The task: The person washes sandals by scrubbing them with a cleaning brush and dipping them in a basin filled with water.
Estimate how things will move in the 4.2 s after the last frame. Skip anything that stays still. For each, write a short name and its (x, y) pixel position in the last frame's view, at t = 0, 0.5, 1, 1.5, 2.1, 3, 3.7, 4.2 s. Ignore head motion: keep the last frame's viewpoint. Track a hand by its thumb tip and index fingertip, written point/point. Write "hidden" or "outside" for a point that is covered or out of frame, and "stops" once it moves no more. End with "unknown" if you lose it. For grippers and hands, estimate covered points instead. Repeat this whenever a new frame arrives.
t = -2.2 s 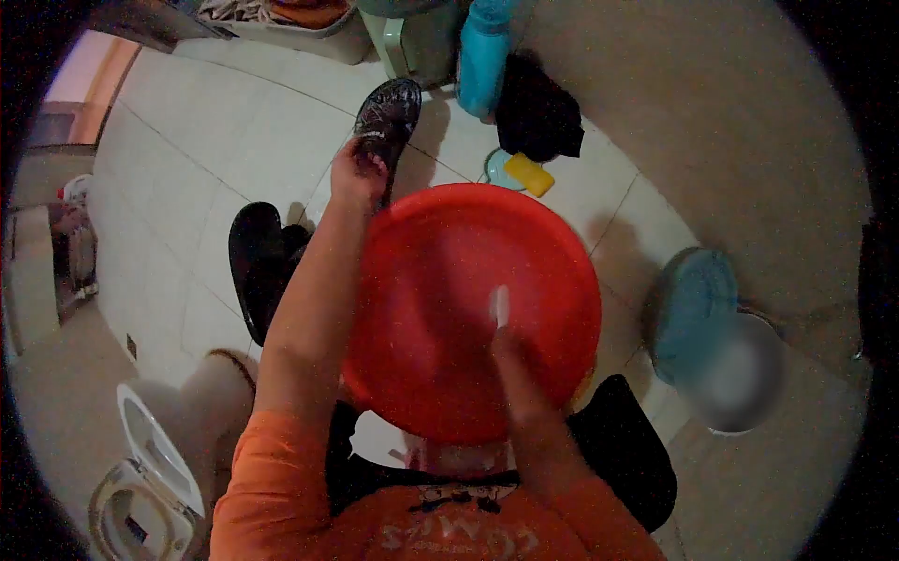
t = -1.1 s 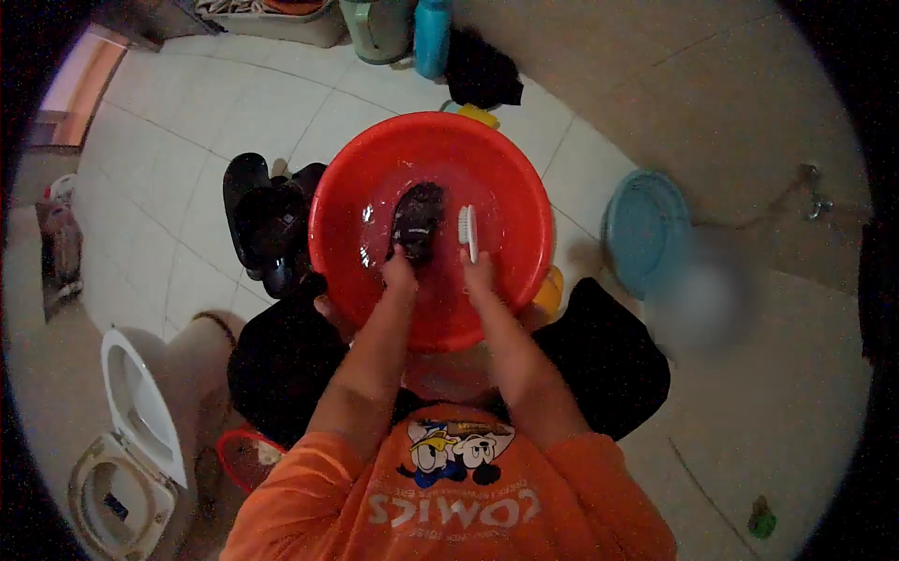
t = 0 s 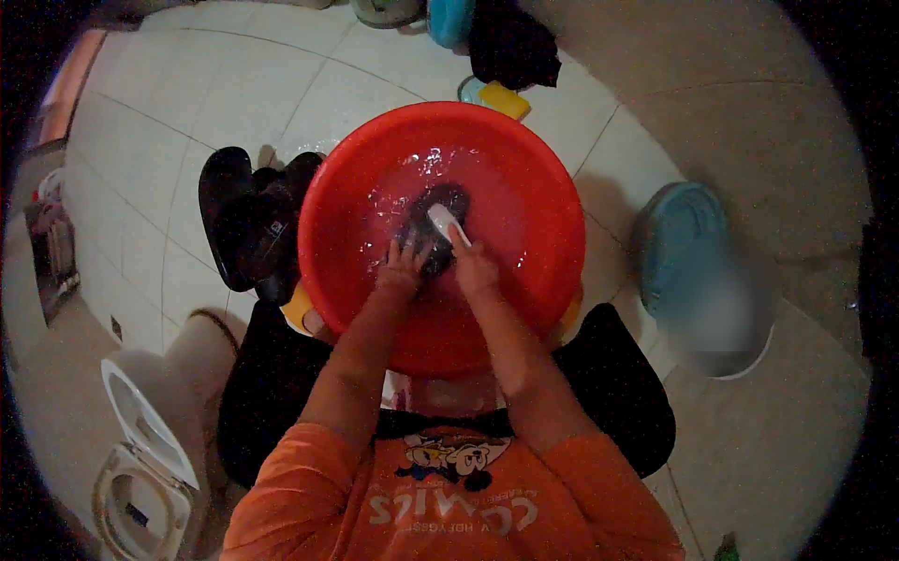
black slide sandal: (433, 227) (436, 244) (429, 256) (430, 255) (416, 239) (424, 241) (440, 241) (433, 239)
white cleaning brush: (447, 224) (497, 242) (448, 219) (486, 222) (440, 277) (461, 252) (482, 250) (473, 252)
left hand: (420, 274)/(424, 242) (424, 296)/(409, 276) (393, 283)/(393, 266) (409, 302)/(394, 285) (417, 294)/(403, 266) (424, 302)/(420, 285) (449, 404)/(455, 368) (458, 419)/(471, 382)
right hand: (460, 256)/(454, 229) (492, 254)/(494, 239) (462, 249)/(464, 222) (489, 244)/(499, 222) (449, 299)/(452, 285) (440, 276)/(444, 271) (464, 272)/(482, 266) (457, 274)/(476, 253)

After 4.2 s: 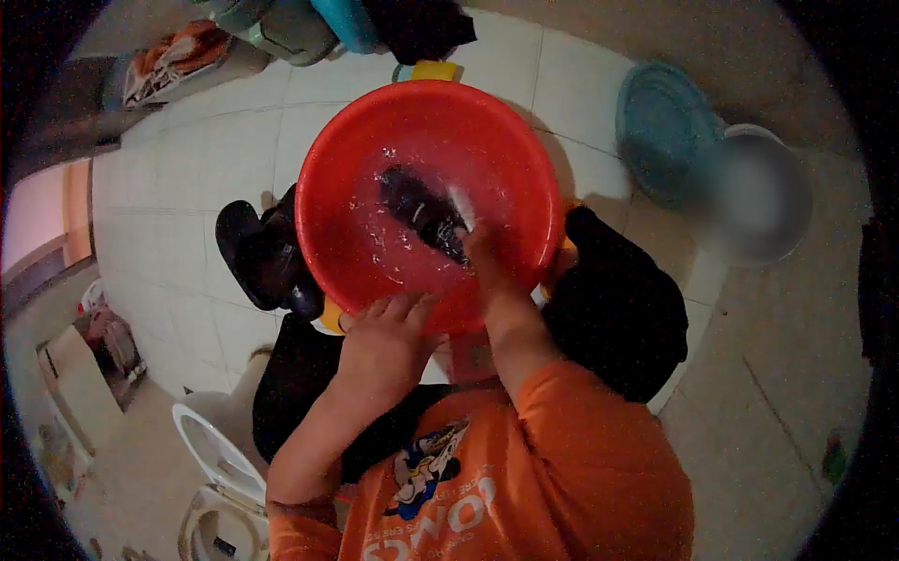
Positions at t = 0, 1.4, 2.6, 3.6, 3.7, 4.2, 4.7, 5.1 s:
black slide sandal: (424, 212) (432, 199) (455, 211) (455, 211) (455, 211) (432, 213) (430, 196) (424, 219)
white cleaning brush: (462, 209) (445, 184) (407, 257) (384, 192) (423, 159) (441, 183) (426, 155) (423, 185)
left hand: (434, 337)/(430, 293) (427, 318)/(416, 283) (420, 270)/(428, 275) (355, 296)/(346, 273) (365, 315)/(358, 292) (433, 349)/(434, 337) (415, 346)/(419, 334) (429, 345)/(426, 334)
right hand: (455, 234)/(466, 209) (444, 193)/(434, 219) unknown

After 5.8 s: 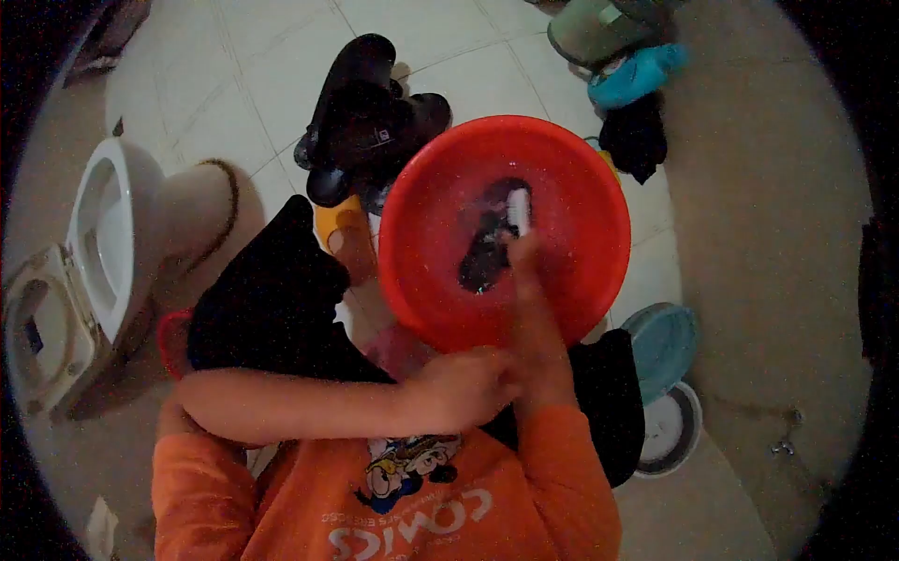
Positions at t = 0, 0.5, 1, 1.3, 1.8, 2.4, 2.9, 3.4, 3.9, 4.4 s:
black slide sandal: (493, 234) (517, 243) (492, 243) (502, 242) (533, 235) (618, 254) (602, 232) (493, 253) (493, 244) (522, 241)
white cleaning brush: (520, 213) (552, 216) (521, 222) (533, 219) (565, 230) (664, 318) (650, 307) (569, 261) (522, 268) (535, 265)
left hand: (514, 391)/(512, 373) (508, 394)/(505, 380) (508, 398)/(505, 382) (511, 392)/(511, 372) (519, 344)/(517, 327) (537, 254)/(549, 215) (532, 246)/(547, 217) (479, 250)/(466, 261) (481, 267)/(466, 253) (459, 257)/(450, 259)
right hand: (504, 229)/(522, 227) (531, 240)/(541, 239) (499, 246)/(519, 245) (520, 240)/(536, 247) (536, 245)/(551, 250) (599, 312)/(636, 298) (605, 310)/(616, 293) (559, 278)/(551, 278) (493, 290)/(503, 275) (505, 275)/(511, 270)

